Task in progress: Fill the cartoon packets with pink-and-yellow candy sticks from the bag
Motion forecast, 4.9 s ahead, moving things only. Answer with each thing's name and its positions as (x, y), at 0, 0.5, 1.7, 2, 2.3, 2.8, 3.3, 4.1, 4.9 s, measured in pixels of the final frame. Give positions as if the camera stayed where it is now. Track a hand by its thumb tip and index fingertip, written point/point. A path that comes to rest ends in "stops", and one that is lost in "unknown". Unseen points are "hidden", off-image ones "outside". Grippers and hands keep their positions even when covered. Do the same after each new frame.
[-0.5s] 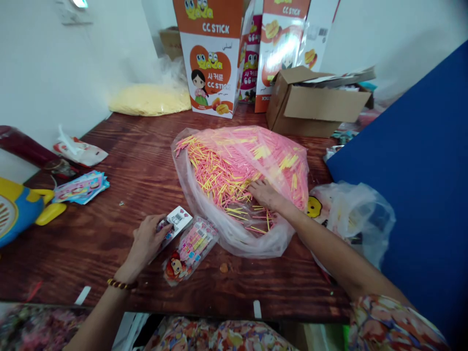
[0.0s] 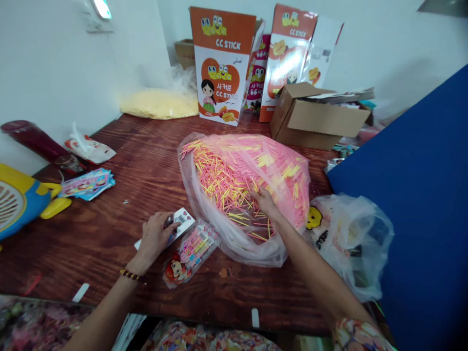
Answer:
clear cartoon-girl packet: (172, 227) (169, 234) (169, 232) (167, 231) (164, 230) (169, 235) (186, 239) (202, 247) (210, 237)
bunch of pink and yellow candy sticks: hidden hidden hidden hidden (250, 204) (256, 201) (226, 202) (245, 196) (221, 206)
left hand: (177, 223)/(175, 216) (176, 219)/(173, 217) (175, 215)/(169, 215) (177, 215)/(169, 214) (173, 211)/(167, 211) (176, 213)/(179, 212) (201, 218)/(197, 219) (217, 226)/(213, 235) (220, 220)/(220, 221)
right hand: (250, 190)/(250, 193) (247, 196)/(246, 191) (245, 199)/(246, 206) unknown

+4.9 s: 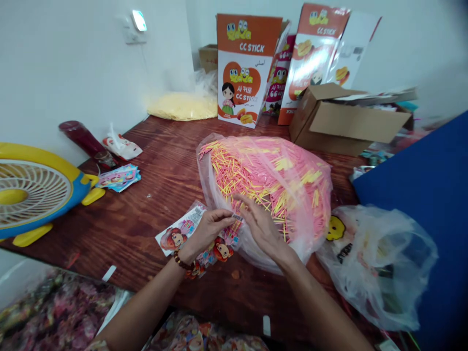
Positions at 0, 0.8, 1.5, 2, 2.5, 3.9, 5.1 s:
clear cartoon-girl packet: (227, 237) (229, 232) (224, 237) (220, 243) (210, 251) (205, 253) (205, 253)
clear cartoon-girl packet: (180, 231) (180, 231) (180, 231) (180, 231) (180, 231) (190, 221) (184, 229)
bunch of pink and yellow candy sticks: (238, 208) (237, 216) (229, 225) (226, 232) (217, 244) stops
left hand: (237, 221)/(237, 222) (237, 221)/(238, 220) (232, 231)/(230, 234) (228, 236)/(227, 238) (210, 246)/(212, 240) (192, 217)/(189, 211) (190, 210)/(187, 210)
right hand: (241, 212)/(236, 196) (246, 211)/(248, 216) (236, 216)/(239, 222) (231, 222)/(232, 223) (227, 230)/(228, 236) (280, 204)/(275, 204) (265, 203)/(265, 205)

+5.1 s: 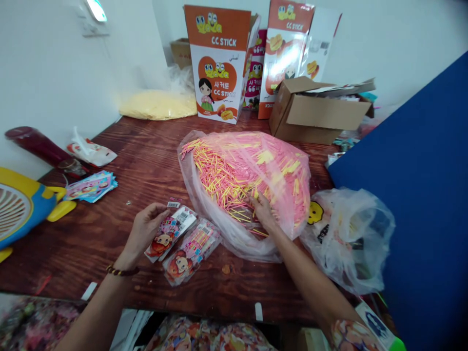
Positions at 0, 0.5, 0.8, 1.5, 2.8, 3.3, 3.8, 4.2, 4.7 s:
clear cartoon-girl packet: (167, 231) (167, 231) (167, 231) (170, 230) (203, 243) (207, 238) (211, 230) (212, 222) (213, 226)
bunch of pink and yellow candy sticks: hidden hidden hidden (254, 202) (246, 198) (230, 206) (223, 210) (218, 213) (219, 215)
left hand: (173, 211)/(170, 212) (174, 210)/(172, 210) (175, 211)/(173, 211) (178, 212)/(174, 212) (216, 222)/(214, 231) (219, 218)/(219, 223) (220, 212)/(221, 214) (216, 210)/(219, 211) (214, 209)/(216, 208)
right hand: (250, 196)/(250, 197) (254, 200)/(251, 202) (254, 204)/(250, 205) (249, 204)/(248, 205) (240, 192)/(238, 190) (226, 203)/(220, 199) (227, 211)/(224, 202) (229, 210)/(229, 216) (230, 205)/(228, 210)

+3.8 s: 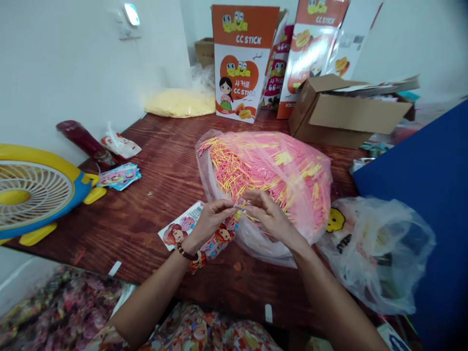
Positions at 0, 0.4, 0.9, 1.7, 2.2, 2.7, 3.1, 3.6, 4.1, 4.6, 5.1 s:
clear cartoon-girl packet: (228, 226) (230, 220) (230, 224) (231, 222) (225, 224) (214, 241) (214, 237) (208, 245) stops
clear cartoon-girl packet: (181, 226) (181, 226) (181, 226) (181, 226) (181, 226) (181, 226) (181, 226) (181, 226) (181, 226) (181, 226) (192, 217)
bunch of pink and yellow candy sticks: (238, 209) (234, 211) (234, 213) (234, 212) (229, 212) (218, 237) (217, 232) stops
left hand: (237, 210)/(237, 211) (233, 207)/(236, 209) (232, 206)/(234, 206) (238, 220)/(236, 216) (234, 223)/(232, 220) (213, 246)/(215, 236) (203, 238)/(205, 225) (190, 214)/(184, 204) (192, 214)/(190, 208) stops
right hand: (245, 210)/(242, 200) (247, 209)/(246, 214) (247, 204)/(245, 208) (243, 199)/(244, 203) (238, 202)/(240, 205) (229, 228)/(233, 235) (235, 217)/(235, 219) (252, 203)/(250, 198) (252, 202)/(254, 201) (247, 213)/(247, 209) (247, 212)/(246, 211)

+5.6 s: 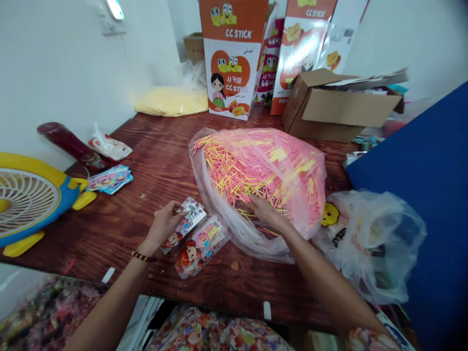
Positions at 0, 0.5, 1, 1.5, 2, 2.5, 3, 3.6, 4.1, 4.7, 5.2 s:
clear cartoon-girl packet: (182, 225) (181, 226) (179, 223) (179, 225) (182, 225) (190, 225) (210, 238) (215, 240) (219, 238) (222, 231) (227, 223)
bunch of pink and yellow candy sticks: hidden hidden hidden hidden (257, 200) (254, 199) (249, 205) (238, 206) (249, 198) (241, 200) (234, 211)
left hand: (187, 212)/(184, 211) (187, 211)/(185, 212) (189, 209)/(183, 212) (187, 209)/(186, 213) (185, 205)/(187, 203) (205, 210)/(201, 209) (227, 221)/(222, 223) (227, 222)/(219, 232) (228, 220)/(223, 231) (232, 217)/(231, 221) (233, 211)/(233, 211)
right hand: (247, 204)/(248, 208) (248, 196)/(247, 200) (246, 203)/(243, 205) (245, 201)/(244, 207) (253, 199)/(250, 203) (250, 199)/(248, 201) (243, 205)/(240, 207) (235, 211)/(238, 214) (250, 192)/(243, 195) (238, 204)/(231, 201) (239, 209)/(232, 194)

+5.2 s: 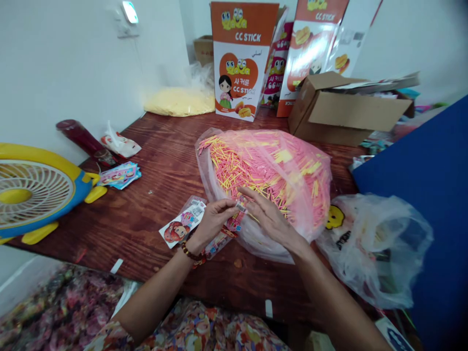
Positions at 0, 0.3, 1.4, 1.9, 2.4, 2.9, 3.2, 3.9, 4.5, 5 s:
clear cartoon-girl packet: (233, 220) (238, 217) (221, 229) (214, 236) (215, 235) (209, 241) stops
clear cartoon-girl packet: (183, 223) (183, 223) (183, 223) (183, 223) (183, 223) (191, 219) (190, 218) (186, 224) (182, 214) (202, 229)
bunch of pink and yellow candy sticks: (239, 210) (239, 213) (225, 219) (218, 232) stops
left hand: (239, 209)/(238, 209) (236, 206)/(238, 207) (226, 222)/(222, 225) (208, 235)/(209, 227) (204, 229)/(207, 222) (192, 205)/(188, 203) (192, 206)/(189, 202) (192, 203)/(189, 206) (187, 198)/(184, 196) (215, 205)/(209, 207)
right hand: (246, 207)/(239, 192) (249, 206)/(249, 213) (230, 206)/(233, 214) (227, 217)/(232, 222) (284, 195)/(281, 197) (281, 189)/(275, 189) (282, 188)/(275, 191) (264, 187)/(266, 192) (259, 197)/(261, 201) (263, 196)/(261, 198)

